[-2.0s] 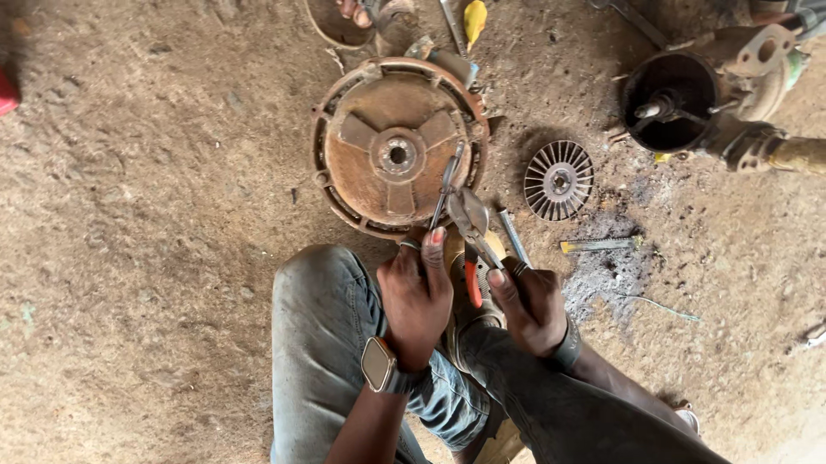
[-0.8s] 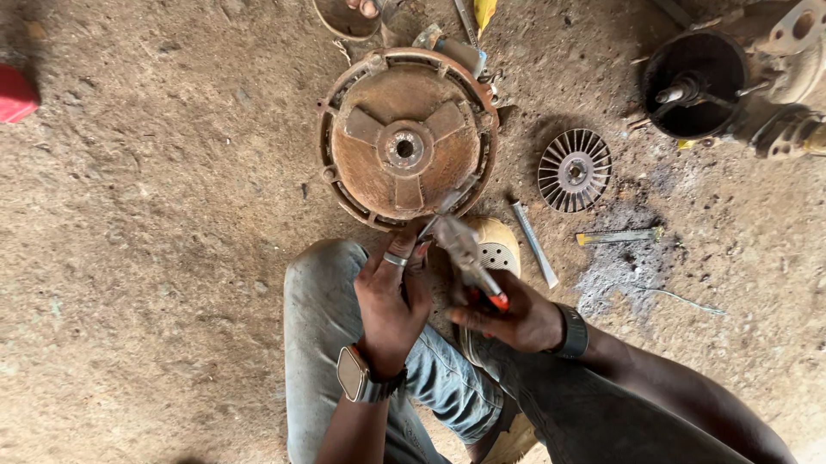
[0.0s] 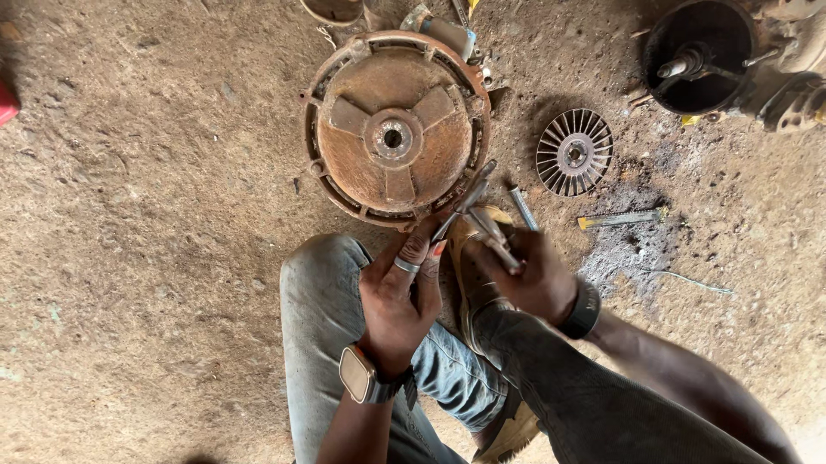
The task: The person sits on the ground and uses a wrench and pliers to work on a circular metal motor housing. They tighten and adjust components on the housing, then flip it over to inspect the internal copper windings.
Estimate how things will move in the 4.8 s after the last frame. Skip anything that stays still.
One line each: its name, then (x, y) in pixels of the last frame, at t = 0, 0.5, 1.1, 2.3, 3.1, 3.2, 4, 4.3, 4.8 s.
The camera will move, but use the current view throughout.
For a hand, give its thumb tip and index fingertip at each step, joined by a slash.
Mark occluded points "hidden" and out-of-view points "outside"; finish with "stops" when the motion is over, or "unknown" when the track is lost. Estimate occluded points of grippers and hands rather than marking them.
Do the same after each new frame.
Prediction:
silver open-end wrench: (452, 219) (427, 224) (425, 218) (378, 208) (441, 101) (468, 93) (448, 82) (405, 115) (557, 148)
orange-handled metal snips: (497, 241) (802, 115) (528, 269) (582, 208) (617, 144) (618, 155) (694, 231) (694, 237) (668, 232)
rusty round motor housing: (395, 131) (395, 131) (395, 131) (395, 131) (435, 107) (440, 106) (432, 104) (442, 123) (437, 121)
left hand: (435, 246)/(435, 214) (420, 251)/(435, 243) (421, 248)/(428, 232) (379, 236)/(381, 215) (427, 163)/(413, 126) (445, 146)/(429, 108) (422, 125)/(415, 97) (406, 144)/(402, 110) (521, 189)/(535, 168)
right hand: (480, 253)/(483, 250) (747, 130)/(747, 90) (518, 304)/(488, 294) (542, 189)/(540, 171) (595, 132)/(578, 111) (594, 131)/(578, 110) (710, 254)/(709, 223) (680, 267)/(663, 224) (655, 280)/(632, 271)

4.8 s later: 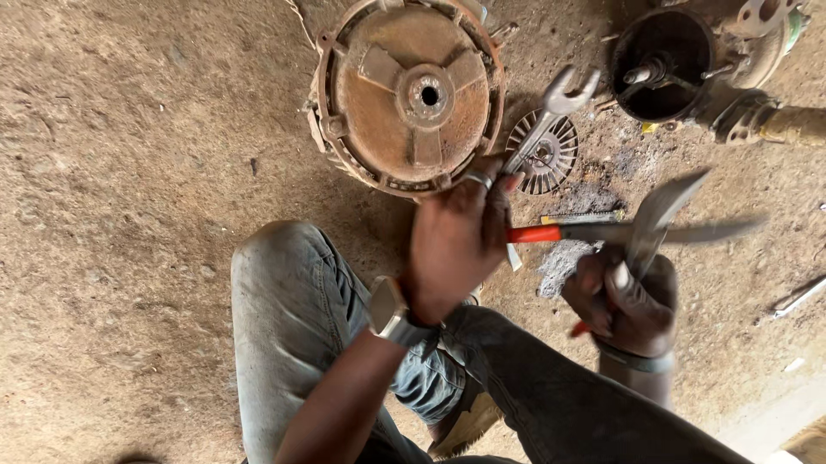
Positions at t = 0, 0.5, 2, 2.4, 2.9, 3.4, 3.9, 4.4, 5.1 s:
silver open-end wrench: (527, 146) (414, 204) (412, 226) (423, 243) (411, 242) (427, 258) (409, 239) (415, 246) (430, 276)
orange-handled metal snips: (626, 236) (545, 261) (466, 254) (472, 280) (474, 276) (472, 282) (481, 289) (471, 278) (467, 297)
left hand: (489, 186)/(504, 165) (410, 227)/(426, 221) (374, 269)/(382, 224) (384, 271)/(384, 245) (384, 265)/(391, 237) (400, 285)/(405, 245) (377, 259)/(389, 238) (378, 275)/(391, 248) (388, 280)/(397, 264)
right hand: (611, 283)/(590, 273) (502, 307)/(471, 239) (502, 269)/(467, 195) (490, 300)/(457, 234) (493, 302)/(467, 246) (481, 309)/(442, 265) (487, 317)/(478, 292) (489, 297)/(458, 250) (466, 322)/(431, 279)

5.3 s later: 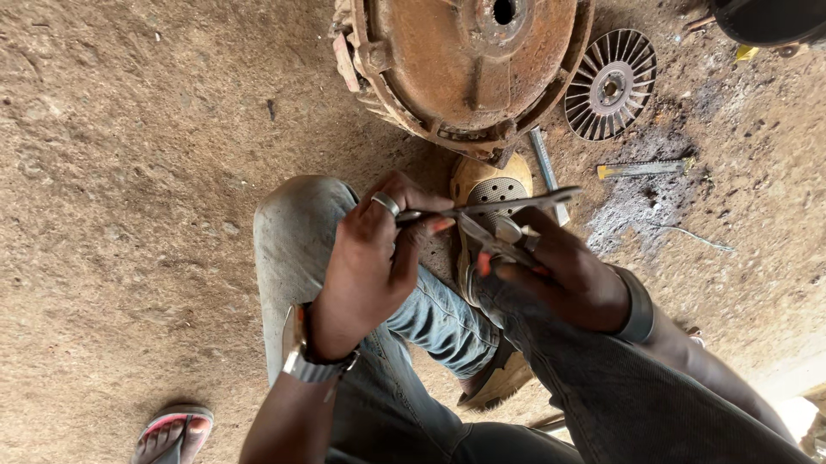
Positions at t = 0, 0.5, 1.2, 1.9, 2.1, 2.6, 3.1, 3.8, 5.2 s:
silver open-end wrench: (478, 209) (469, 243) (466, 245) (470, 206) (464, 199) (485, 180) (460, 191) (491, 246) (482, 192)
orange-handled metal snips: (510, 249) (507, 252) (506, 265) (498, 240) (502, 236) (536, 199) (513, 209) (514, 216) (530, 232)
left hand: (430, 216)/(437, 206) (426, 238)/(434, 235) (446, 253)/(449, 246) (485, 244)/(488, 197) (463, 229)/(467, 183) (476, 213)/(483, 158) (460, 223)/(466, 243) (488, 270)/(474, 282) (457, 231)/(468, 184)
right hand: (504, 277)/(495, 244) (524, 267)/(538, 261) (526, 282)/(537, 272) (516, 244)/(511, 274) (521, 241)/(517, 269) (528, 220)/(528, 223) (509, 234)/(506, 212) (541, 288)/(525, 253) (521, 271)/(540, 235)

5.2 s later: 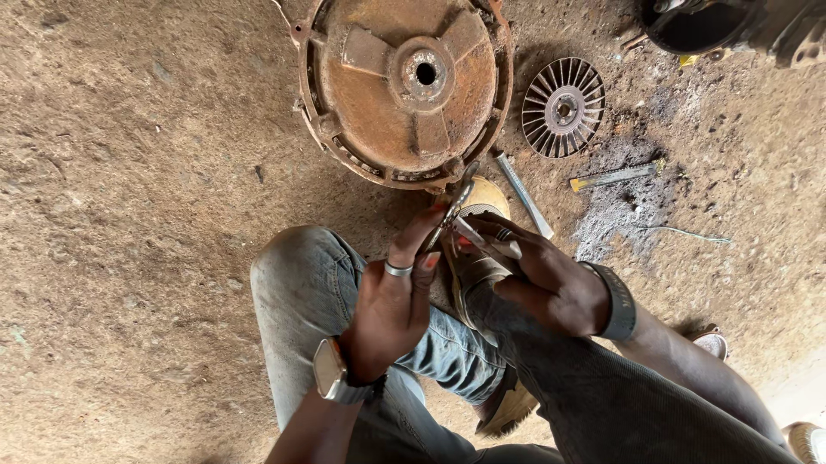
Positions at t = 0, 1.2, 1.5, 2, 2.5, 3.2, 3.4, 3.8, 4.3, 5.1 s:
silver open-end wrench: (444, 222) (432, 220) (434, 228) (438, 242) (371, 214) (320, 219) (326, 221) (363, 238) (421, 233) (465, 257)
orange-handled metal snips: (497, 251) (510, 236) (524, 242) (502, 250) (571, 224) (488, 249) (492, 246) (509, 217) (459, 194) (506, 229)
left hand: (427, 259)/(428, 216) (428, 253)/(422, 214) (422, 261)/(423, 223) (415, 262)/(419, 237) (375, 242)/(376, 214) (333, 245)/(358, 226) (337, 249)/(361, 229) (383, 257)/(408, 261) (451, 260)/(463, 257) (497, 291)/(498, 297)
right hand: (498, 288)/(502, 254) (512, 271)/(496, 274) (506, 276)/(500, 277) (483, 273)/(509, 275) (570, 257)/(521, 246) (487, 223)/(515, 217) (495, 225)/(524, 217) (494, 233)/(500, 215) (493, 236)/(475, 244) (530, 284)/(496, 267)

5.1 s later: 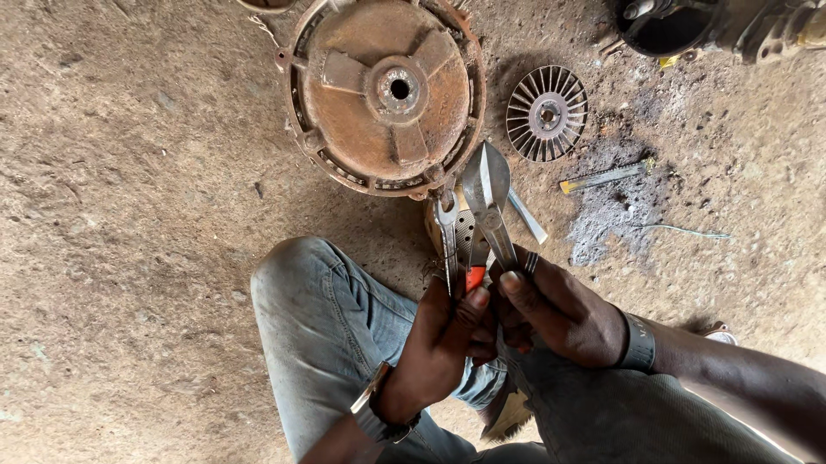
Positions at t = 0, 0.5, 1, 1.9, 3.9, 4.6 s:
silver open-end wrench: (450, 258) (284, 245) (257, 235) (253, 203) hidden (225, 227)
orange-handled metal snips: (489, 229) (660, 81) (578, 72) (549, 106) (504, 155) (568, 171)
left hand: (481, 289)/(485, 296) (334, 242)/(347, 248) (295, 229)/(314, 242) (277, 175)/(287, 189) (289, 165)/(301, 181) (261, 221)/(294, 253)
right hand: (513, 281)/(482, 267) (621, 119)/(588, 152) (557, 108)/(535, 113) (562, 110)/(531, 111) (499, 106)/(491, 133) (576, 200)/(565, 214)

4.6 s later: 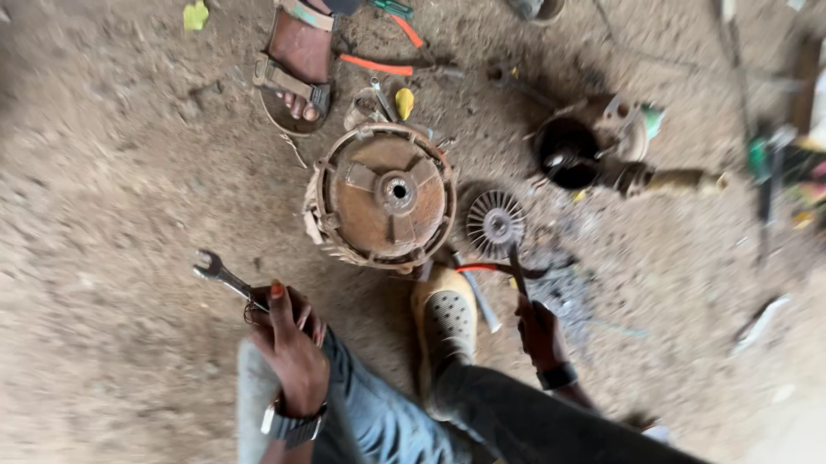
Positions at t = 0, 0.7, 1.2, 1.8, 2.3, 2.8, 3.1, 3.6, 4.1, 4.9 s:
silver open-end wrench: (243, 290) (328, 152) hidden hidden (175, 210) (136, 294) (107, 300) (130, 284) (131, 279) (153, 276)
orange-handled metal snips: (516, 272) (560, 234) stops
rusty round motor housing: (383, 198) (381, 194) (334, 211) (324, 214) (290, 230) (284, 245) (250, 264) (233, 269) (242, 269) (250, 257)
left hand: (275, 287)/(296, 317) (330, 153)/(303, 141) (279, 165)/(265, 151) (239, 180)/(236, 163) (184, 201)/(202, 199) (141, 272)/(141, 243) (134, 287)/(125, 262) (137, 282)/(130, 265) (149, 287)/(131, 263) (162, 280)/(156, 264)
right hand: (524, 296)/(516, 309) (473, 157)/(453, 155) (412, 167)/(412, 159) (406, 195)/(410, 186) (353, 185)/(346, 186) (243, 247)/(259, 238) (165, 288)/(170, 264) (189, 310)/(171, 270) (108, 148)/(128, 119) (170, 170)/(200, 150)

